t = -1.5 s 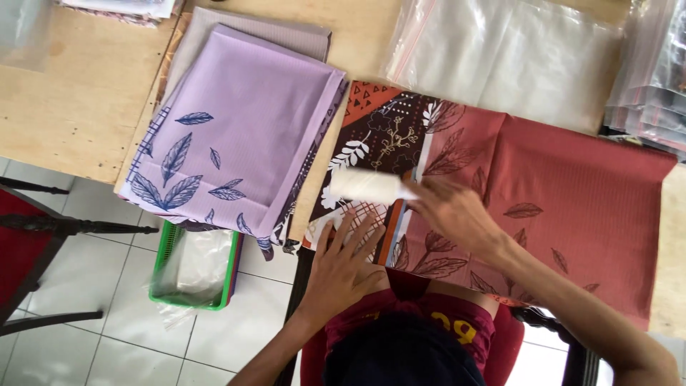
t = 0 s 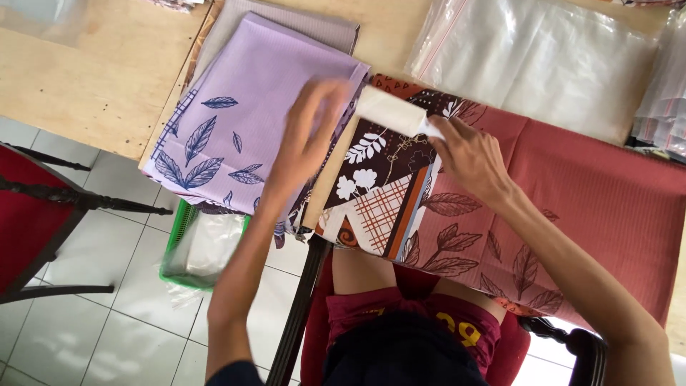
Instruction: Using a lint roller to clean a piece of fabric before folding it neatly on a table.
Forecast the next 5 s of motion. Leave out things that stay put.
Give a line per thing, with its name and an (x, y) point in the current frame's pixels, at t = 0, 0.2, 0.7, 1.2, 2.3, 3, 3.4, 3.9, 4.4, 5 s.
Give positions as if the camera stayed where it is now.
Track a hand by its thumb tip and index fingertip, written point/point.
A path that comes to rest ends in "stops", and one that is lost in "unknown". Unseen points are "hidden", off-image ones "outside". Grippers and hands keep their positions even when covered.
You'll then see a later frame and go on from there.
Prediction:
white lint roller: (400, 116) (387, 142) (380, 209) (374, 219) (562, 280) (514, 209) (440, 138) (400, 148) (419, 80) (393, 136)
left hand: (348, 111)/(357, 94) (406, 99)/(407, 108) (393, 108)/(400, 108) (364, 186)/(372, 158) (405, 209)/(404, 168) (419, 259)/(428, 214) (421, 260)/(429, 218) (393, 237)/(396, 199) (388, 240)/(390, 203) (423, 88)/(421, 95)
right hand: (434, 135)/(432, 122) (423, 154)/(419, 140) (399, 258)/(392, 240) (376, 268)/(359, 267) (530, 350)/(535, 321) (531, 255)/(535, 240) (472, 152)/(475, 136) (439, 156)/(439, 145) (448, 110)/(451, 100) (427, 149)/(427, 140)

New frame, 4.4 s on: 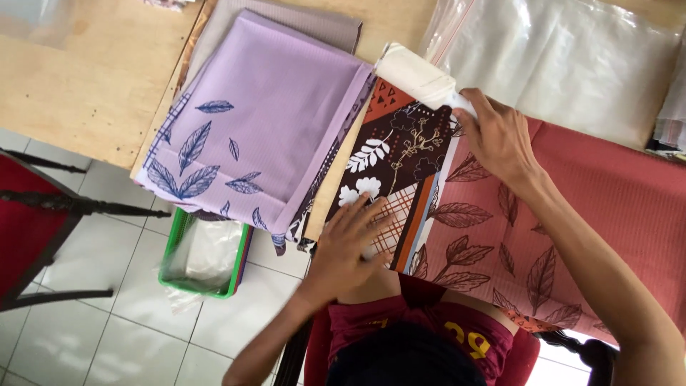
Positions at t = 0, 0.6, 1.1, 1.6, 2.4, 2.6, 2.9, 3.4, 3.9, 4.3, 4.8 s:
white lint roller: (424, 83) (398, 141) (405, 143) (365, 245) (477, 232) (586, 266) (573, 267) outside (579, 279) outside outside
left hand: (394, 254)/(396, 214) (429, 90)/(426, 97) (421, 89)/(421, 97) (426, 90)/(429, 93) (398, 201)/(403, 165) (400, 201)/(407, 165) (429, 210)/(425, 167) (436, 217)/(435, 171) (433, 217)/(431, 171) (440, 211)/(433, 170) (584, 256)/(624, 248)
right hand: (456, 114)/(459, 103) (434, 156)/(434, 145) (440, 164)/(438, 149) (409, 269)/(402, 256) (471, 289)/(458, 297) (562, 315)/(548, 336) (546, 329)/(553, 318) (650, 355)/(661, 347) (571, 334)/(573, 322) outside (667, 371)/(670, 370)

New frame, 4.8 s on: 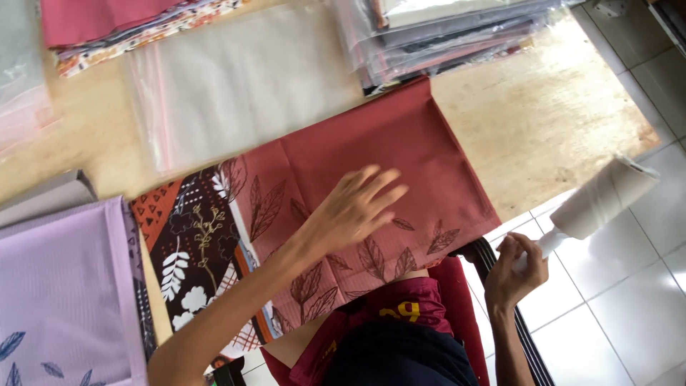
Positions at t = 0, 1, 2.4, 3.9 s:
white lint roller: (596, 206) (584, 205) (473, 213) (433, 109)
left hand: (389, 214)/(403, 188) (444, 129)/(445, 127) (373, 158)/(370, 126) (316, 190)/(296, 144)
right hand: (510, 235)/(510, 234) (503, 233)/(502, 228) (472, 282)/(486, 257) (449, 160)/(449, 138)

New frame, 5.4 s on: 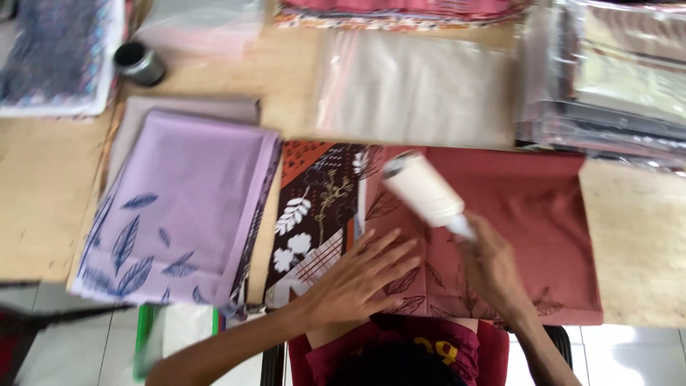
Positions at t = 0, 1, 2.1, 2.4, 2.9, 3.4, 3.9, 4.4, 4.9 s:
white lint roller: (431, 197) (318, 167) (321, 209) (312, 286) (342, 275) (517, 262) (653, 293) (485, 186) (549, 179)
left hand: (403, 299)/(417, 253) (335, 308)/(321, 268) (332, 150)/(337, 157) (329, 162)/(333, 164) (308, 240)/(315, 210) (346, 252)/(333, 211) (366, 251)/(349, 210) (440, 196)/(447, 159) (442, 197)/(445, 158)
right hand: (461, 242)/(461, 216) (358, 166)/(350, 156) (367, 220)/(358, 205) (363, 309)/(350, 285) (349, 327)/(345, 319) (512, 319)/(494, 308) (607, 343)/(591, 323) (494, 231)/(502, 212) (561, 225)/(573, 207)

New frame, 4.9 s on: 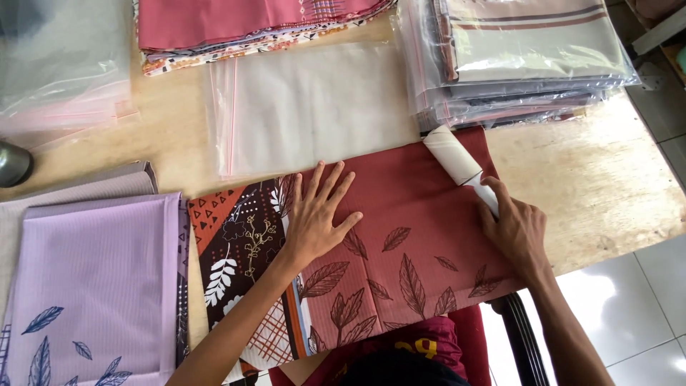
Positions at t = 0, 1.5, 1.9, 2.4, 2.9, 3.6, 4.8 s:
white lint roller: (459, 162) (335, 233) (239, 232) (222, 175) (254, 220) (387, 156) (471, 157)
left hand: (363, 215)/(355, 174) (344, 372)/(342, 310) outside/(292, 339) (285, 367)/(268, 322) (232, 219)/(216, 190) (251, 219)/(227, 190) (255, 221)/(236, 189)
right hand: (482, 202)/(486, 183) (379, 257)/(370, 234) (280, 222)/(264, 217) (267, 203)/(259, 189) (280, 258)/(274, 257) (400, 199)/(393, 199) (487, 199)/(477, 198)

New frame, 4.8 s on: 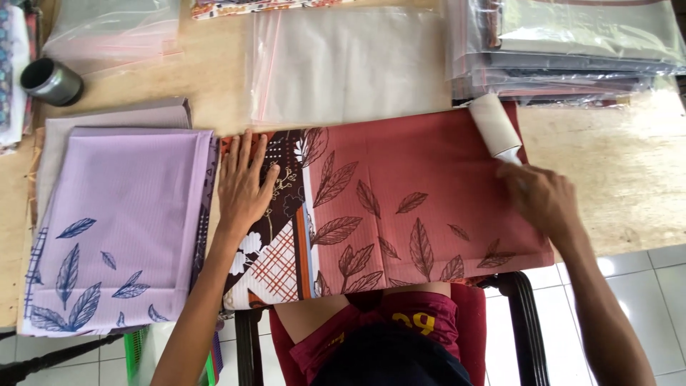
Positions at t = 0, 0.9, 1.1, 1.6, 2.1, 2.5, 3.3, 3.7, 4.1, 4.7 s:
white lint roller: (498, 133) (520, 180) (392, 239) (578, 223) (501, 232) (535, 234) (525, 230) (474, 223) (343, 177) (270, 173)
left hand: (277, 166)/(262, 133) (277, 165)/(262, 134) (279, 165)/(262, 132) (276, 167)/(260, 134) (279, 166)/(262, 137) (273, 170)/(261, 141) (299, 242)/(285, 205) (300, 270)/(292, 239) (333, 297)/(331, 263) (191, 157)/(214, 149)
right hand: (509, 177)/(498, 176) (508, 249)/(496, 244) (414, 288)/(399, 284) (555, 275)/(538, 268) (494, 287)/(478, 277) (506, 304)/(484, 297) (522, 285)/(506, 281) (487, 271)/(487, 256) (385, 186)/(378, 172) (313, 171)/(300, 160)

